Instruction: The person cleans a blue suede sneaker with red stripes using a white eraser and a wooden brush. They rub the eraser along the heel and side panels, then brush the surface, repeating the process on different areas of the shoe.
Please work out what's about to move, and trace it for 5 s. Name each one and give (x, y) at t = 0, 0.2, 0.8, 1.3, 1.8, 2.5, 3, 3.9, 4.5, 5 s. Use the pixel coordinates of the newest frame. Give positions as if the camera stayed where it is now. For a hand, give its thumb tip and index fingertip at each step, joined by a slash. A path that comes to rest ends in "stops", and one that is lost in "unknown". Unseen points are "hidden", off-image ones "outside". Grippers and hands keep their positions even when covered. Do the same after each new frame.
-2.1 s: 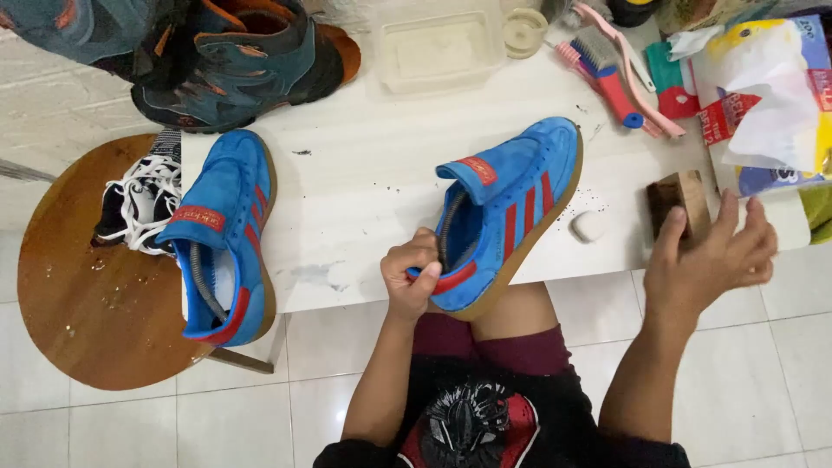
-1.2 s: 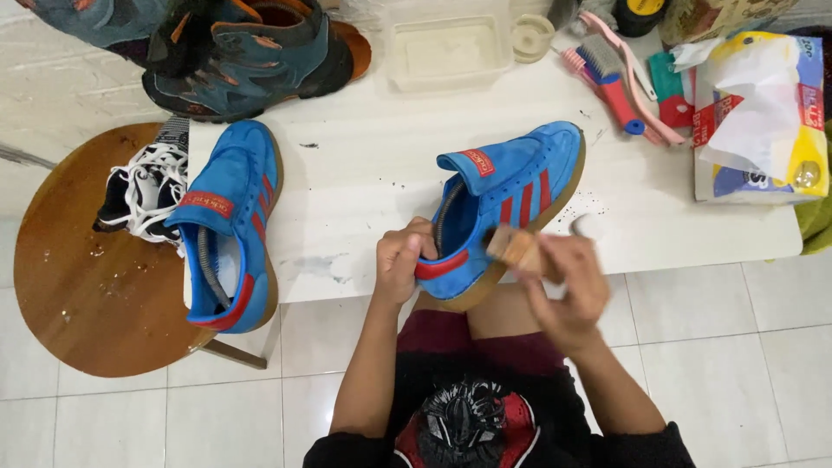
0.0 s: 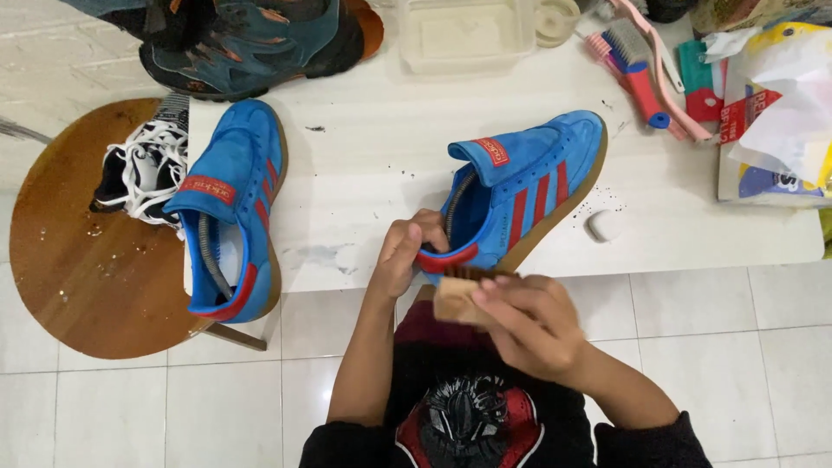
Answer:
wooden brush: (468, 296) (446, 335) (464, 302) (479, 286) (481, 304) (452, 330) (469, 320) (678, 192) stops
white eraser: (602, 226) (602, 226) (602, 226) (602, 226) (602, 226) (602, 226) (602, 226) (602, 226) (540, 277) (514, 290)
left hand: (415, 223)/(447, 266) (413, 225)/(443, 262) (416, 225)/(440, 261) (415, 218)/(441, 262) (419, 217)/(444, 260) (417, 218)/(442, 258) (415, 218)/(439, 263) (458, 251)/(450, 261) (479, 275)/(451, 250) (443, 252)/(451, 249)
right hand: (481, 301)/(481, 292) (475, 337)/(448, 336) (478, 327)/(452, 328) (495, 313)/(472, 294) (492, 297)/(473, 295) (465, 341)/(447, 335) (484, 336)/(461, 327) (609, 224)/(613, 205) (531, 292)/(531, 271) (508, 299)/(463, 282)

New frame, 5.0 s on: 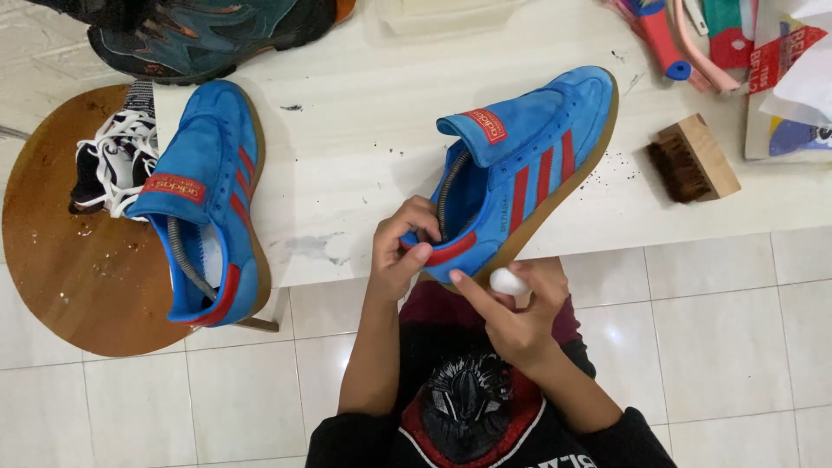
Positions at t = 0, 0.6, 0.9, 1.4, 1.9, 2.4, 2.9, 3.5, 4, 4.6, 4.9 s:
white eraser: (510, 281) (527, 275) (517, 284) (519, 281) (528, 269) (530, 272) (540, 269) (514, 263) (479, 290) (509, 261) (514, 255)
left hand: (430, 245)/(440, 240) (430, 245)/(441, 242) (427, 244)/(438, 242) (428, 246)/(439, 242) (430, 245)/(439, 242) (429, 246)/(440, 242) (432, 246)/(438, 243) (458, 260)/(443, 249) stops
right hand: (504, 292)/(455, 275) (522, 283)/(478, 264) (516, 283)/(465, 269) (512, 283)/(472, 271) (521, 273)/(481, 256) (527, 273)/(485, 257) (525, 269)/(498, 255) (497, 269)/(522, 257) (464, 301)/(476, 297) (490, 273)/(512, 272) (493, 260)/(516, 251)

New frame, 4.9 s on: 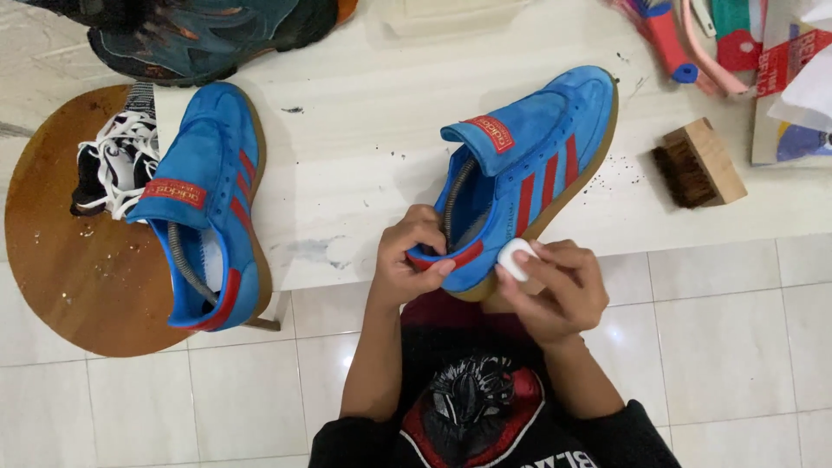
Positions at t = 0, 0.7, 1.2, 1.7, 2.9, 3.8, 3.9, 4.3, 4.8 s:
white eraser: (516, 259) (513, 258) (465, 292) (485, 286) (499, 272) (480, 290) (505, 265) (507, 266) (473, 297)
left hand: (458, 260)/(442, 256) (457, 260)/(443, 255) (447, 264)/(441, 255) (451, 263)/(441, 255) (449, 259)/(438, 255) (448, 259)/(439, 255) (449, 258)/(438, 254) (447, 255)/(435, 253) (442, 251)/(431, 254)
right hand: (495, 264)/(518, 255) (496, 262)/(516, 255) (452, 300)/(460, 293) (471, 297)/(482, 290) (478, 279)/(495, 274) (470, 297)/(479, 294) (485, 268)/(499, 261) (486, 272)/(502, 265) (458, 304)/(469, 299)

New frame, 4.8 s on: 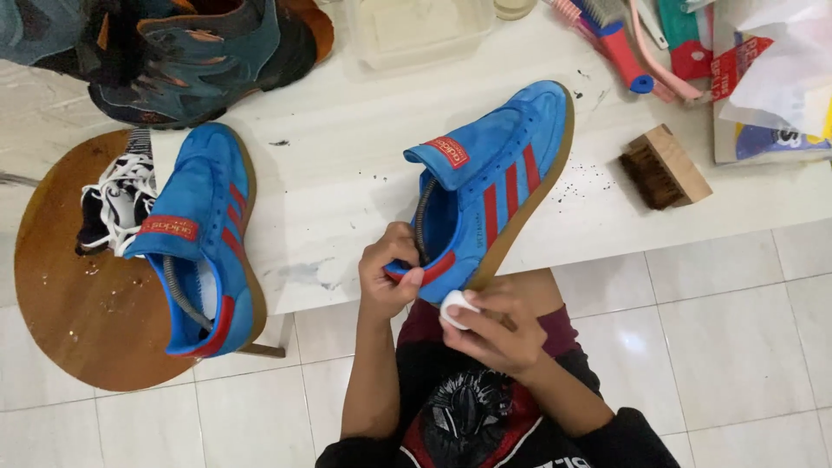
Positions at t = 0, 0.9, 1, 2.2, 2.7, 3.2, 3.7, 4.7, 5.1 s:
white eraser: (458, 309) (457, 303) (443, 314) (472, 276) (559, 233) (556, 220) (546, 222) (543, 218) (540, 218)
right hand: (445, 317)/(453, 311) (446, 311)/(459, 300) (433, 326)/(439, 318) (459, 278)/(469, 273) (541, 233)/(562, 225) (557, 217)/(562, 206) (540, 219)/(553, 203) (536, 219)/(547, 206) (528, 219)/(550, 199)

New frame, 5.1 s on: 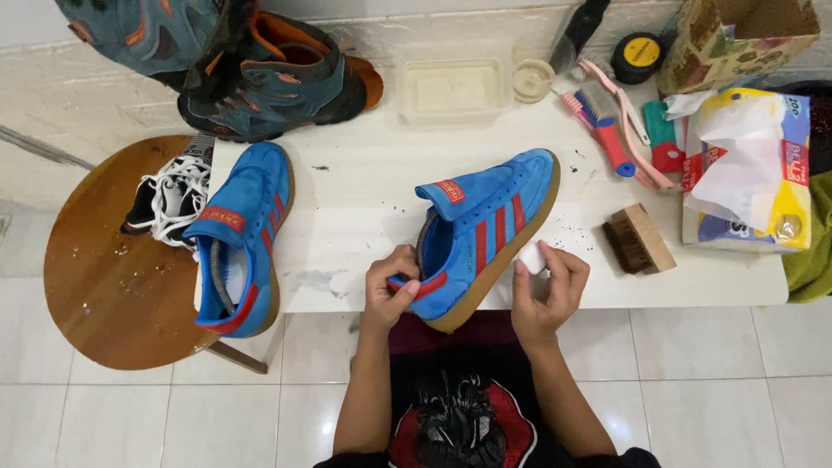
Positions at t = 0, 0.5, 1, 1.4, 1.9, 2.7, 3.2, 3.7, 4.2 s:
white eraser: (532, 259) (488, 300) (454, 320) (482, 294) (468, 310) (453, 318) (474, 295) (463, 311) (452, 326)
left hand: (422, 278)/(416, 287) (437, 288)/(425, 286) (430, 277)/(415, 295) (437, 280)/(425, 299) (431, 280)/(422, 298) stops
right hand: (521, 258)/(542, 244) (471, 308)/(485, 300) (444, 330)/(447, 323) (467, 299)/(477, 292) (455, 319)/(464, 310) (443, 323)/(446, 319) (458, 297)/(470, 293) (450, 317)/(461, 313) (435, 334)/(450, 327)

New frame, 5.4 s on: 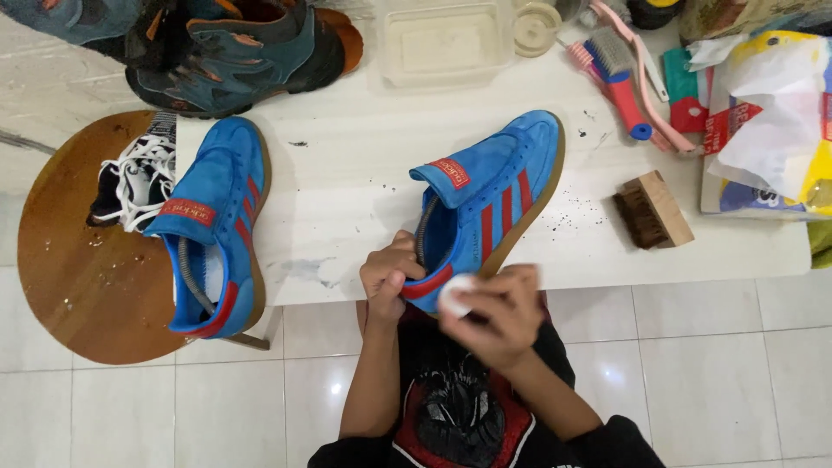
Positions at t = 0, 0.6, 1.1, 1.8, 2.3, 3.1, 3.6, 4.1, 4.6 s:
white eraser: (458, 295) (477, 280) (459, 309) (486, 284) (445, 323) (480, 287) (454, 312) (468, 300) (468, 299)
left hand: (396, 271)/(422, 289) (400, 274)/(424, 288) (432, 281)/(423, 289) (431, 280)/(422, 290) (430, 278)/(421, 288) (430, 275)/(421, 287) (426, 277)/(419, 287) (425, 279)/(418, 289) (425, 285)/(421, 288)
right hand: (441, 302)/(454, 297) (458, 285)/(470, 281) (443, 315)/(455, 311) (466, 287)/(481, 282) (432, 326)/(441, 326) (458, 290)/(477, 286) (439, 323)/(454, 319) (450, 308)/(467, 304) (448, 309)/(463, 300)

